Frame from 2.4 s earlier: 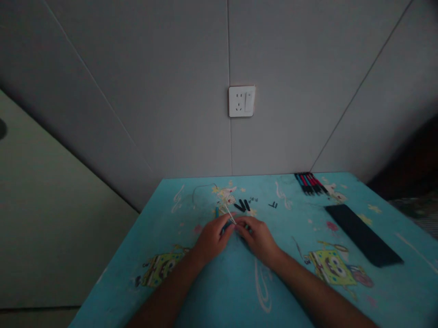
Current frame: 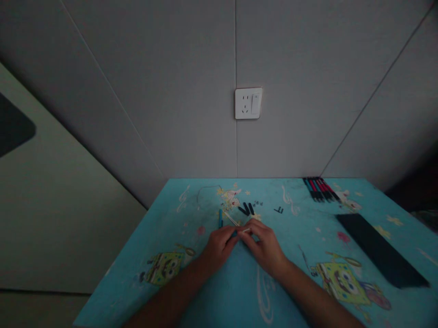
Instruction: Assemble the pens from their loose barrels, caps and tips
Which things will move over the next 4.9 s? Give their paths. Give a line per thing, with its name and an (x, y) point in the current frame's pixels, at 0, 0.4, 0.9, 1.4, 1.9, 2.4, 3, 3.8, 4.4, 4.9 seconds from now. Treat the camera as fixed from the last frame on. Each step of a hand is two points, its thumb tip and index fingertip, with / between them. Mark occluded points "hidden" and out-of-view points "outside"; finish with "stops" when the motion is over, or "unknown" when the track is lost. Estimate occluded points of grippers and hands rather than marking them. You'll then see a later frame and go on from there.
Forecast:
blue pen barrel: (235, 234) (228, 241) (221, 237) (230, 231) (235, 220) (234, 221) (234, 219) (235, 223) (235, 233) (233, 230)
thin white pen refill: (244, 231) (264, 234) (246, 230) (241, 234) (246, 230) (246, 230) (247, 225) (261, 225) (245, 230) (239, 229)
left hand: (240, 237)/(244, 231) (235, 240)/(240, 235) (226, 236)/(233, 228) (223, 222)/(235, 214) (201, 206)/(200, 203) (208, 207)/(208, 206) (224, 219)/(227, 217) (233, 229)/(241, 220) (240, 238)/(246, 231) (237, 232)/(238, 230)
right hand: (241, 234)/(237, 235) (267, 235)/(262, 233) (248, 234)/(241, 232) (235, 242)/(232, 235) (241, 234)/(239, 230) (241, 232)/(238, 227) (247, 229)/(243, 225) (268, 215)/(255, 218) (255, 222)/(242, 228) (245, 226)/(242, 225)

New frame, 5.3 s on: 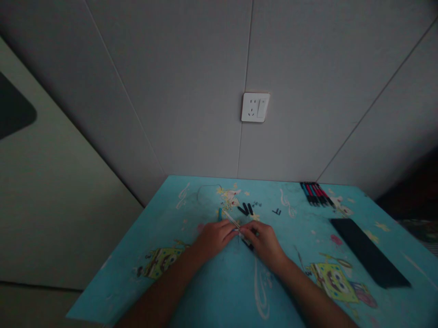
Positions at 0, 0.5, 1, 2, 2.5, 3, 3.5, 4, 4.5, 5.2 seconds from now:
thin white pen refill: (237, 230) (237, 230) (237, 230) (237, 219) (236, 219) (236, 217) (237, 219) (241, 222) stops
small dark pen tip: (274, 212) (274, 212) (274, 212) (274, 212) (274, 212) (271, 211) (267, 209) (250, 219) (249, 219) hidden
left hand: (237, 233)/(235, 232) (238, 234)/(236, 233) (237, 233)/(236, 231) (232, 224)/(235, 224) (232, 223)/(234, 222) (231, 223)/(235, 217) (232, 224)/(235, 222) (233, 227)/(236, 224) stops
right hand: (243, 229)/(241, 233) (242, 229)/(242, 234) (242, 229)/(244, 236) (279, 211)/(279, 212) (278, 211)/(278, 212) (276, 212)/(276, 213) (270, 208)/(268, 209) (254, 220)/(250, 221) (254, 221)/(250, 221) (249, 225)/(245, 216)

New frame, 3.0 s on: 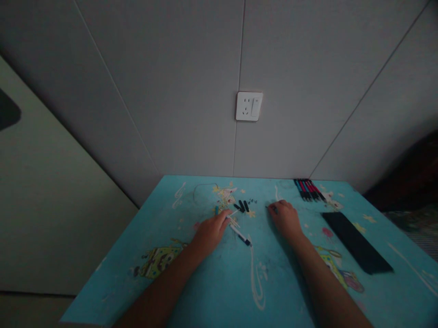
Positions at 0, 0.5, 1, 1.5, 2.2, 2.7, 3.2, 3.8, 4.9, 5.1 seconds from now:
black pen grip section: (246, 206) (246, 206) (246, 206) (246, 206) (246, 206) (246, 206) (244, 207) (251, 207) (239, 220) (237, 218)
small dark pen tip: (265, 206) (262, 205) (245, 215) (245, 215) hidden hidden hidden hidden hidden hidden
right hand: (271, 208)/(271, 209) (265, 204)/(263, 206) (250, 217)/(246, 217) (250, 217)/(246, 217) (245, 222)/(241, 213) (250, 213)/(249, 211) (250, 213)/(249, 212) (250, 211)/(249, 211) (238, 225)/(236, 221) (242, 219)/(241, 213)

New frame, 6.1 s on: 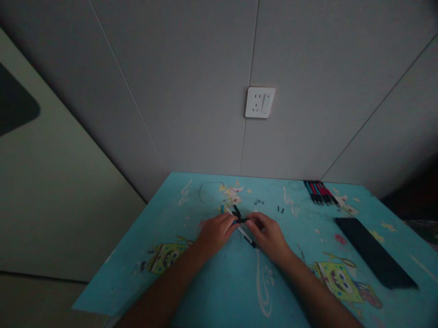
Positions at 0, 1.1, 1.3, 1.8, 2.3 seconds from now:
right hand: (249, 223)/(248, 221) (250, 226)/(247, 222) (251, 226)/(248, 225) (256, 217)/(252, 220) (266, 204)/(263, 203)

